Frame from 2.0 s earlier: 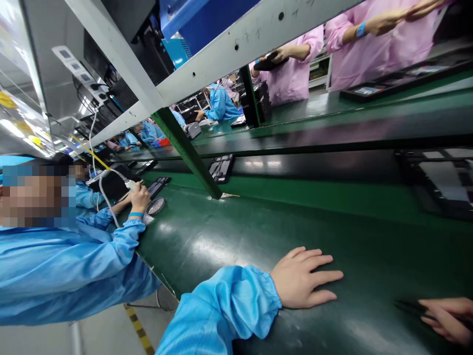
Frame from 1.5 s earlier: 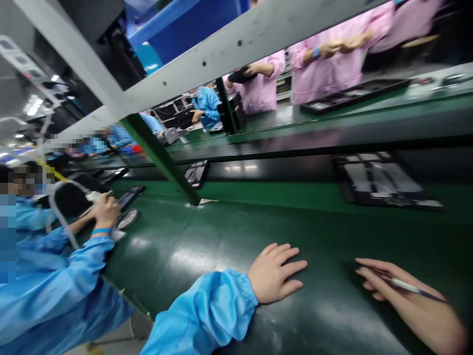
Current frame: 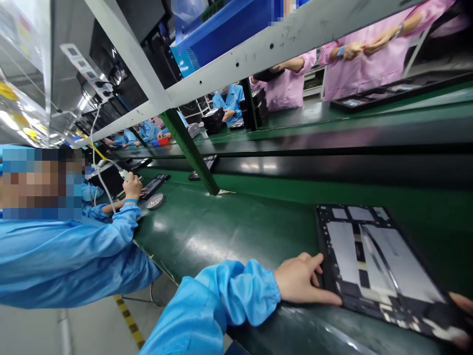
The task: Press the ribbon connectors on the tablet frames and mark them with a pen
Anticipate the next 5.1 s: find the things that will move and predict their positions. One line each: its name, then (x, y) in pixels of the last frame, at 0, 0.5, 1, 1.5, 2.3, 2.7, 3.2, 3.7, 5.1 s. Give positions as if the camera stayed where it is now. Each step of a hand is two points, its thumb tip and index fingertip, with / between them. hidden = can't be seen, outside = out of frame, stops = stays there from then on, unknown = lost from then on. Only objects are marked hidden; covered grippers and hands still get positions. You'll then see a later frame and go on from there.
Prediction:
black pen-like tool with white label: hidden hidden outside (384, 336) (375, 329) (372, 330) (364, 323) (362, 321) outside
open black tablet frame with silver panels: (377, 264) (372, 278) (364, 267) (369, 259) (366, 262) (366, 261) (365, 259) stops
left hand: (350, 312)/(329, 270) (352, 341)/(325, 263) (332, 320)/(323, 259) (337, 307)/(335, 308) (339, 312)/(336, 298) (334, 309)/(334, 305) (326, 309)/(332, 309) (313, 305)/(340, 312) (320, 311)/(338, 311)

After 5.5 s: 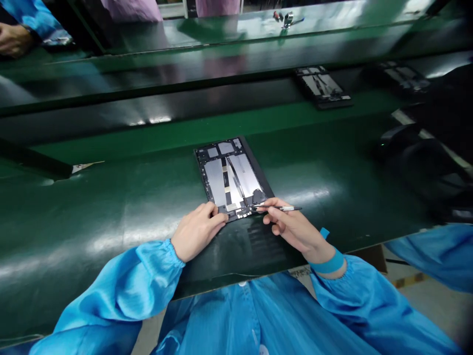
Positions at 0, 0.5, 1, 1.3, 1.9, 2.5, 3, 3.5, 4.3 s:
black pen-like tool with white label: (281, 208) (269, 220) (258, 235) (258, 235) (240, 189) (234, 190) (234, 191) (234, 190) (251, 193)
left hand: (224, 223)/(225, 221) (227, 265)/(240, 258) (231, 267)/(246, 262) (230, 267)/(246, 262) (213, 234)/(224, 225) (212, 234)/(221, 227) (212, 234)/(221, 227) (212, 234)/(223, 226) (212, 234)/(224, 223)
right hand: (267, 209)/(264, 207) (258, 222)/(253, 228) (244, 248)/(249, 245) (243, 248)/(248, 246) (224, 203)/(233, 200) (220, 206)/(227, 204) (220, 206)/(227, 205) (221, 205)/(227, 204) (237, 201)/(242, 204)

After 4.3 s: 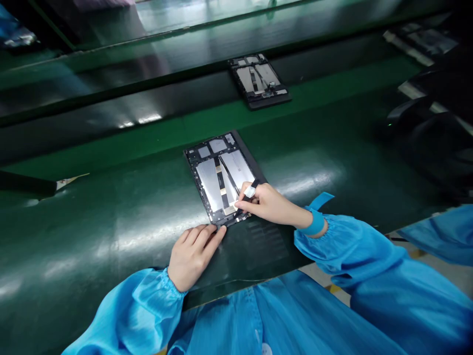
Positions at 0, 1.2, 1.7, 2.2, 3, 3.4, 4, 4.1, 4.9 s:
black pen-like tool with white label: (249, 193) (250, 191) (243, 162) (273, 116) (264, 142) (282, 204) (242, 215) stops
open black tablet frame with silver panels: (223, 177) (223, 177) (206, 180) (130, 108) (55, 121) stops
open black tablet frame with silver panels: (258, 80) (258, 80) (258, 80) (258, 80) (227, 137) (232, 183) (232, 181) stops
left hand: (212, 241)/(223, 228) (220, 233)/(233, 220) (227, 222)/(226, 206) (157, 143)/(162, 131) (217, 163)/(207, 153) (216, 229)/(210, 203) (222, 219)/(223, 217) (223, 220)/(224, 217) (227, 225)/(227, 213)
right hand: (234, 205)/(240, 206) (236, 201)/(243, 203) (235, 157)/(234, 161) (267, 115)/(264, 104) (255, 148)/(254, 135) (268, 209)/(265, 195) (229, 214)/(222, 213) stops

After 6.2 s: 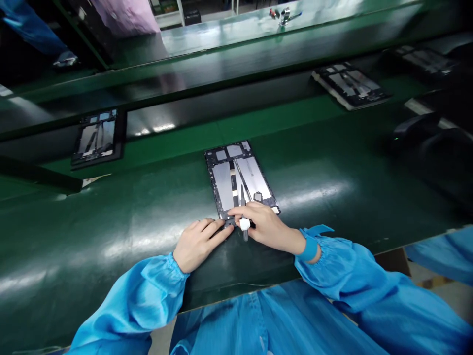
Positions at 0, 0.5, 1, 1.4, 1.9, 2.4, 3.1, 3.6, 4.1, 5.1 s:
black pen-like tool with white label: (245, 224) (269, 219) (273, 221) (276, 215) (302, 200) (273, 215) (269, 217) (277, 193) (240, 191) (240, 193)
left hand: (219, 235)/(234, 226) (222, 236)/(233, 225) (222, 235)/(232, 223) (223, 234)/(232, 226) (246, 252)/(253, 241) (248, 260)/(254, 247) (248, 259)/(255, 247) (246, 259)/(253, 246) (225, 236)/(229, 230) (225, 236)/(230, 230)
right hand: (246, 221)/(227, 217) (255, 218)/(246, 212) (260, 220)/(257, 222) (260, 216)/(257, 212) (295, 198)/(283, 203) (258, 225)/(261, 226) (256, 226)/(261, 227) (258, 202)/(266, 205) (228, 206)/(234, 208) (228, 208)/(234, 210)

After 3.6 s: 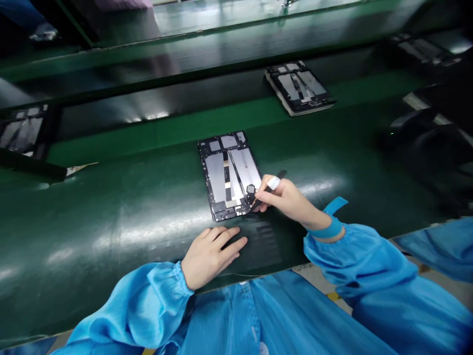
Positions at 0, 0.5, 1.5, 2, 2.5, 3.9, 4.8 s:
black pen-like tool with white label: (270, 186) (233, 184) (233, 187) (241, 182) (253, 188) (268, 168) (269, 116)
open black tablet frame with silver panels: (230, 175) (230, 175) (230, 175) (230, 175) (230, 175) (228, 173) (78, 111)
open black tablet frame with silver panels: (298, 87) (298, 87) (298, 87) (298, 87) (298, 87) (298, 87) (225, 104)
left hand: (237, 252)/(244, 239) (216, 229)/(220, 223) (216, 229)/(222, 223) (212, 231)/(224, 221) (212, 228)/(223, 221) (219, 227)/(225, 218) (201, 139)/(203, 125)
right hand: (250, 196)/(258, 198) (220, 199)/(226, 201) (220, 201)/(226, 203) (227, 195)/(233, 197) (237, 197)/(241, 201) (256, 162)/(256, 167) (266, 112)/(261, 112)

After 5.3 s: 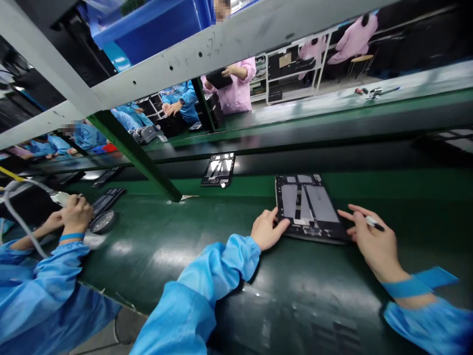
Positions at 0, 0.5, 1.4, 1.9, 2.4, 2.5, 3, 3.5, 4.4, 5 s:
black pen-like tool with white label: (367, 221) (406, 270) (325, 294) (325, 292) (322, 296) (325, 295) (357, 292) (349, 304) (365, 288) (350, 278)
open black tablet frame with silver panels: (307, 206) (310, 245) (314, 240) (310, 237) stops
left hand: (287, 220)/(281, 213) (293, 297)/(280, 249) (291, 280)/(297, 282) (296, 286)/(297, 288) (280, 289)/(298, 286) stops
right hand: (352, 212)/(346, 207) (385, 254)/(375, 239) (309, 281)/(298, 276) (309, 283)/(302, 278) (311, 283)/(298, 275) (312, 283)/(299, 274) (337, 282)/(317, 266) (330, 294)/(325, 295) (333, 285)/(330, 282) (324, 278)/(328, 281)

